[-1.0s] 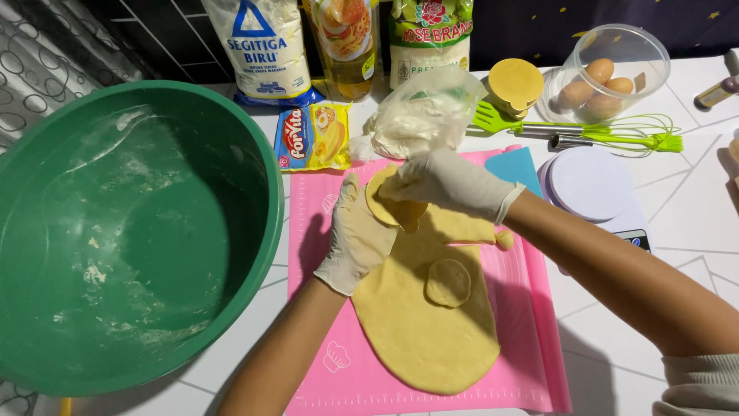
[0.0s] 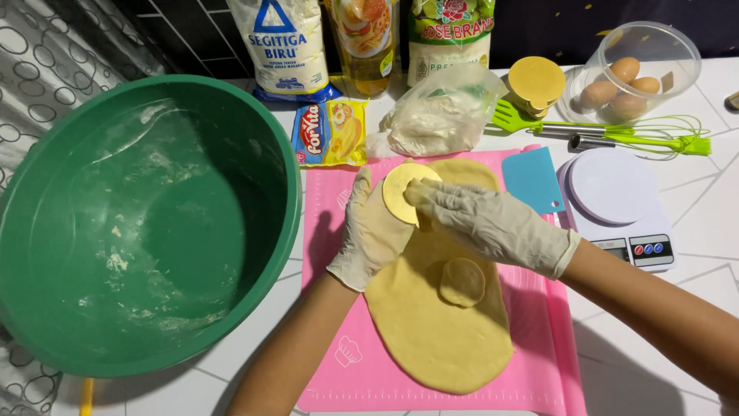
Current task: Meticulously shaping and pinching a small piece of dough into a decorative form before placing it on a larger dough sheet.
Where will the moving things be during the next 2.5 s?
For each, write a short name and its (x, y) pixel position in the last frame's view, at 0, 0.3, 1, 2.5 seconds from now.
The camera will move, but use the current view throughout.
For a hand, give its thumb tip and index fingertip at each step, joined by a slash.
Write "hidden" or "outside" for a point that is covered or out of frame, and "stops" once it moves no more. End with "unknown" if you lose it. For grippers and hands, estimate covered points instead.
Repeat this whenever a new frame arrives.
round gold cake board: (411, 193) (418, 195) (411, 193) (438, 231)
small round dough piece: (462, 282) (462, 282) (462, 278) (443, 220)
left hand: (377, 166)/(415, 165) (373, 161)/(416, 172) (374, 170)/(405, 170) (433, 205)/(447, 189)
right hand: (447, 228)/(417, 202) (431, 250)/(400, 217) (458, 282)/(459, 261) (457, 218)/(445, 190)

